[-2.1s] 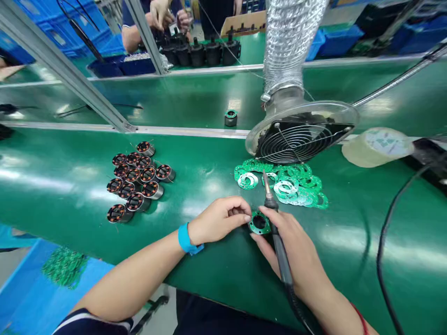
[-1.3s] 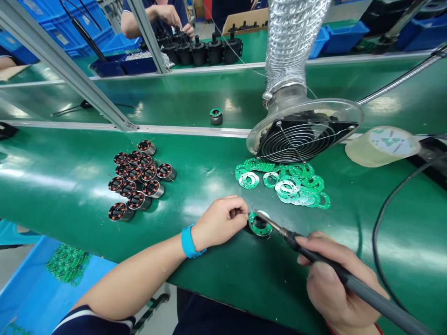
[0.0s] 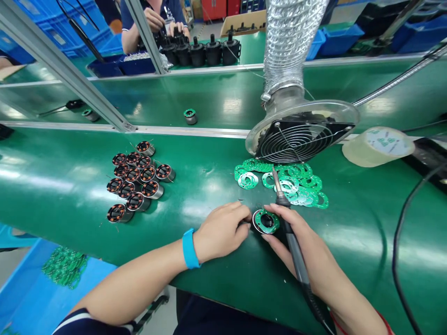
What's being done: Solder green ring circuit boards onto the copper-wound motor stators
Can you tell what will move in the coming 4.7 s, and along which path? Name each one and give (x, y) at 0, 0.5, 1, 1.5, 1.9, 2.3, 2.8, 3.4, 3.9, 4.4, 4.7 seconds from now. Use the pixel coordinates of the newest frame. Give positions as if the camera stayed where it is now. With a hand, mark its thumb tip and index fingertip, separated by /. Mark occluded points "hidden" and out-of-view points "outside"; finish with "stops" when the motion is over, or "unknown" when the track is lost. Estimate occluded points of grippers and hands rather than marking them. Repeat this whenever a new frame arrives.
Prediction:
soldering iron: (292, 242) (289, 258) (325, 267) (324, 265) (280, 242) (326, 269) (322, 267) (281, 245) (308, 259) (329, 248) (306, 254)
motor stator with green ring board: (265, 221) (260, 228) (259, 225) (259, 224) (255, 225) (255, 226) (255, 226) (258, 227) (258, 228) (263, 221) (265, 235)
left hand: (247, 223)/(248, 227) (250, 221)/(254, 225) (244, 217)/(242, 220) (243, 216)/(242, 219) (243, 211)/(242, 211) (246, 212)/(243, 216) (245, 211)/(244, 216) (253, 215)/(250, 212) (264, 233)/(264, 222) (259, 231)/(262, 207) (268, 235)/(269, 221)
right hand: (267, 229)/(265, 205) (264, 240)/(257, 221) (298, 249)/(287, 227) (301, 251)/(291, 230) (257, 231)/(256, 207) (313, 261)/(291, 244) (299, 251)/(291, 231) (255, 233)/(258, 210) (280, 233)/(277, 222) (284, 228)/(281, 213) (268, 247)/(278, 215)

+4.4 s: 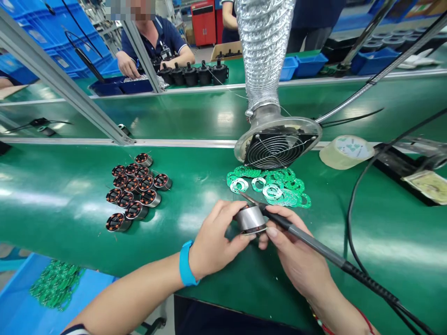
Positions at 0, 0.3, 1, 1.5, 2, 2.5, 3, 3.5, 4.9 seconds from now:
soldering iron: (304, 237) (286, 244) (284, 247) (290, 251) (302, 243) (285, 245) (293, 244) (284, 259) (384, 193)
motor stator with green ring board: (251, 220) (253, 232) (246, 221) (243, 219) (248, 225) (248, 227) (245, 224) (246, 237) (221, 125)
left hand: (248, 229)/(250, 207) (256, 232)/(257, 220) (247, 233)/(250, 210) (243, 230)/(247, 207) (252, 232)/(250, 210) (260, 230)/(259, 222) (249, 236)/(247, 212) (253, 247)/(253, 237) (223, 129)/(219, 130)
right hand: (268, 224)/(265, 211) (256, 242)/(261, 212) (265, 227)/(260, 222) (270, 231)/(266, 221) (264, 228)/(270, 209) (254, 237)/(263, 214) (269, 229)/(267, 213) (268, 244)/(252, 240) (355, 180)/(354, 175)

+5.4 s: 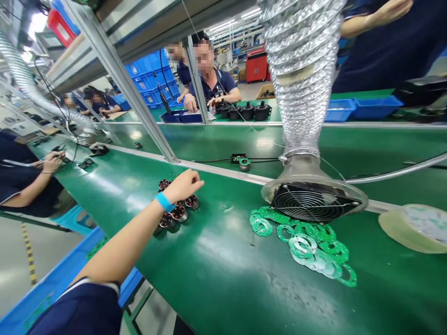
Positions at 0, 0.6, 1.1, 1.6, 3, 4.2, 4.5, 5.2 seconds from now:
soldering iron: (393, 320) (302, 322) (307, 305) (300, 294) outside outside outside outside
copper-wound motor stator: (192, 202) (248, 265) (258, 276) (248, 260) (258, 264) (263, 268) (264, 269) (265, 271)
left hand: (207, 182)/(204, 184) (241, 279)/(245, 268) (257, 287)/(261, 270) (247, 272)/(265, 253) (262, 277)/(270, 259) (266, 278)/(273, 263) (268, 281)/(274, 265) (267, 280)/(275, 268)

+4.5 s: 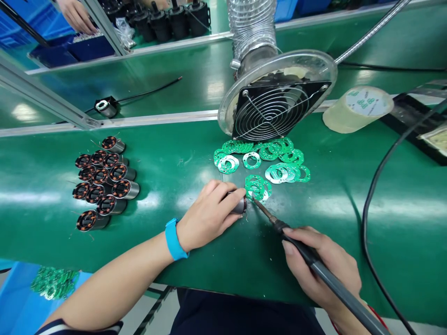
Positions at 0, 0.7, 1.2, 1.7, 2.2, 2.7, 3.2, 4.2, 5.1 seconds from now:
soldering iron: (312, 261) (306, 264) (309, 262) (315, 255) (304, 234) (293, 225) (259, 230) hidden (299, 253)
copper-wound motor stator: (237, 203) (239, 204) (239, 203) (239, 203) (234, 204) (235, 213) stops
left hand: (244, 211)/(247, 195) (243, 211)/(248, 196) (242, 211)/(248, 196) (240, 209)/(248, 196) (239, 210)/(243, 194) (242, 229)/(243, 206) (223, 203)/(225, 210) (226, 205)/(225, 206) (229, 206)/(225, 208)
right hand: (287, 240)/(285, 235) (280, 239)/(277, 237) (282, 239)/(279, 233) (287, 233)/(283, 215) (275, 216)/(276, 203) (257, 207)/(261, 191) (238, 220)/(231, 199) unknown

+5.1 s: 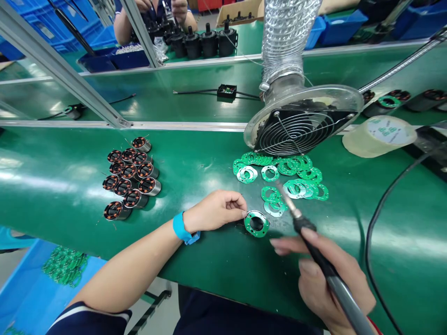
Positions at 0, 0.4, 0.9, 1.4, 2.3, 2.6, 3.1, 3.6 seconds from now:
soldering iron: (324, 265) (283, 243) (277, 236) (277, 257) (328, 270) (324, 268) (287, 243) (287, 260)
left hand: (247, 214)/(244, 215) (246, 219)/(245, 215) (243, 202)/(243, 210) (251, 212)/(251, 215) (244, 211)/(245, 214) (241, 211)/(243, 215) (244, 216)/(247, 214) (252, 216)/(254, 220)
right hand: (296, 252)/(286, 228) (259, 230)/(254, 209) (255, 222)/(257, 204) (252, 236)/(249, 217) (307, 255)/(290, 242) (301, 254)/(290, 239) (265, 225)/(256, 204) (262, 233)/(256, 215)

